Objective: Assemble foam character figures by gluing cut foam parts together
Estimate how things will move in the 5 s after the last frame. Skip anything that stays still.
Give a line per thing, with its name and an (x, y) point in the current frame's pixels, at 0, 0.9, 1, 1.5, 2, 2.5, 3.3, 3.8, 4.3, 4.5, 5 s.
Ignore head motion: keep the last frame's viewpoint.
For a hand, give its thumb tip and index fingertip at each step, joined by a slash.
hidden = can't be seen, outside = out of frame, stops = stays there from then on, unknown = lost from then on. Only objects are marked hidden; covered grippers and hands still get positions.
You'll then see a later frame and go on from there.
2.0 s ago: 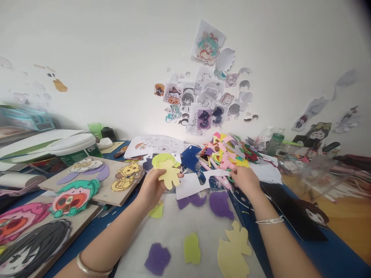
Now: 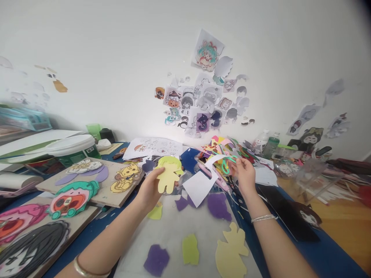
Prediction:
yellow foam doll with green hair: (169, 174) (172, 172) (173, 171) (175, 172) (176, 171) (175, 170) (167, 170) (175, 171) (182, 174) stops
white cut paper scrap: (201, 185) (202, 176) (203, 168) (201, 169) (180, 207) stops
green-handled scissors: (227, 164) (194, 159) (194, 181) (188, 182) (184, 198) (191, 189) (196, 183) (195, 185) (191, 192) stops
left hand: (168, 169)/(175, 165) (168, 168)/(176, 163) (168, 169)/(175, 162) (172, 169)/(177, 160) (171, 169)/(177, 163) (170, 168)/(176, 161) (164, 163)/(174, 161) (176, 172)/(183, 168) (183, 184)/(189, 172) (181, 182)/(188, 170) (182, 185)/(190, 175)
right hand: (236, 158)/(236, 160) (211, 166)/(210, 162) (208, 168)/(206, 165) (200, 174)/(198, 177) (193, 185)/(186, 185) (195, 187)/(184, 188) (190, 193)/(189, 183) (194, 193)/(191, 185) (198, 197)/(189, 187) (196, 196)/(190, 187) (201, 196)/(191, 187)

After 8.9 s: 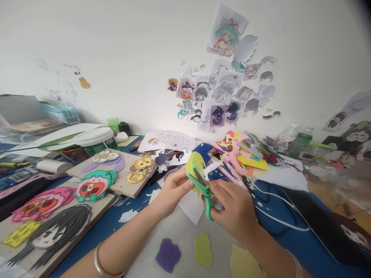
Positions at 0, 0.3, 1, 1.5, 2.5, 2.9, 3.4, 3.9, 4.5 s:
green-handled scissors: (205, 190) (205, 189) (211, 186) (205, 191) (204, 191) (204, 191) (212, 188) (244, 159) (249, 161)
left hand: (194, 181)/(203, 176) (194, 182)/(203, 175) (192, 180)/(202, 175) (193, 180)/(198, 170) (193, 180)/(196, 165) (194, 178)/(196, 168) (195, 177)/(201, 171) (183, 166)/(201, 165) (181, 163)/(201, 167)
right hand: (216, 194)/(205, 186) (219, 194)/(206, 187) (219, 190)/(211, 181) (219, 195)/(207, 185) (218, 196)/(204, 186) (220, 195)/(205, 186) (205, 198)/(202, 186) (243, 164)/(247, 154) (245, 169)/(249, 168)

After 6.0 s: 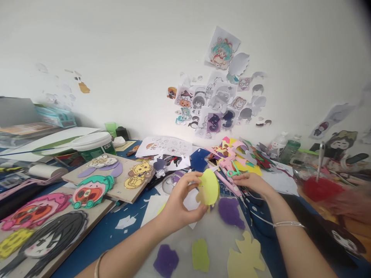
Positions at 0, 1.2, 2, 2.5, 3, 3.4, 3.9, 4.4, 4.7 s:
yellow foam doll with green hair: (208, 188) (204, 184) (209, 178) (209, 179) (216, 172) (219, 170) stops
white cut paper scrap: (192, 203) (192, 203) (192, 203) (192, 203) (192, 203) (192, 203) (195, 201) (195, 203) (189, 195)
green-handled scissors: (236, 173) (255, 187) stops
left hand: (206, 207)/(202, 184) (203, 199)/(202, 182) (187, 170)/(185, 176) (187, 178)/(193, 171) (190, 178)/(191, 171) (187, 192)/(192, 188) (192, 190)/(191, 185) (192, 191)/(190, 186) (186, 182)/(184, 183)
right hand: (233, 182)/(238, 182) (216, 179)/(217, 184) (223, 169)/(223, 175) (223, 169)/(224, 175) (231, 166)/(234, 175) (235, 165)/(240, 175) stops

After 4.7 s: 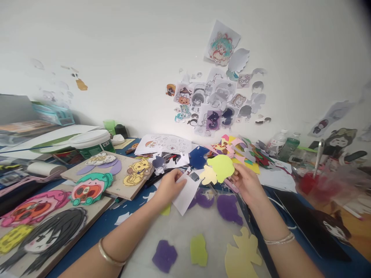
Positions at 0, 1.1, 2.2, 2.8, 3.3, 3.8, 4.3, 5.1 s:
yellow foam doll with green hair: (218, 169) (210, 193) (204, 199) (200, 193) (201, 191) (211, 188) (213, 185) (214, 183)
white cut paper scrap: (187, 192) (188, 205) (188, 205) (188, 205) (188, 205) (188, 205) (188, 205) (191, 203)
left hand: (185, 180)/(182, 180) (198, 191)/(203, 191) (200, 185)/(198, 179) (191, 175)/(190, 173) (190, 181)/(189, 176) (190, 186)/(190, 181) (187, 193)/(190, 189) (187, 193)/(188, 188)
right hand: (232, 163)/(239, 174) (211, 181)/(213, 185) (212, 176)/(207, 178) (209, 182)/(209, 186) (208, 182)/(209, 185) (216, 173)/(217, 177) (219, 171)/(218, 174) (221, 171)/(221, 171)

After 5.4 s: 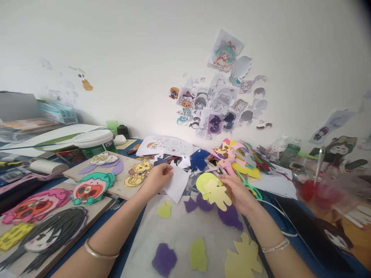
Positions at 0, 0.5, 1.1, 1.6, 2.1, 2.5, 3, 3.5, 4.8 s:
yellow foam doll with green hair: (213, 190) (208, 220) stops
white cut paper scrap: (177, 184) (183, 183) (201, 195) (206, 202) (206, 202) (206, 203) (204, 203) (204, 198) (203, 195)
left hand: (175, 173)/(175, 172) (180, 173)/(179, 171) (199, 189)/(196, 185) (201, 195)/(198, 194) (199, 194)/(197, 192) (201, 191)/(198, 191) (198, 190)/(191, 199) (197, 187)/(194, 195) (196, 185)/(194, 192)
right hand: (220, 179)/(220, 180) (210, 186)/(212, 190) (201, 189)/(201, 185) (201, 191)/(207, 198) (205, 190)/(207, 197) (206, 190)/(204, 196) (201, 192)/(206, 199) (207, 188)/(207, 197) (207, 187)/(208, 197)

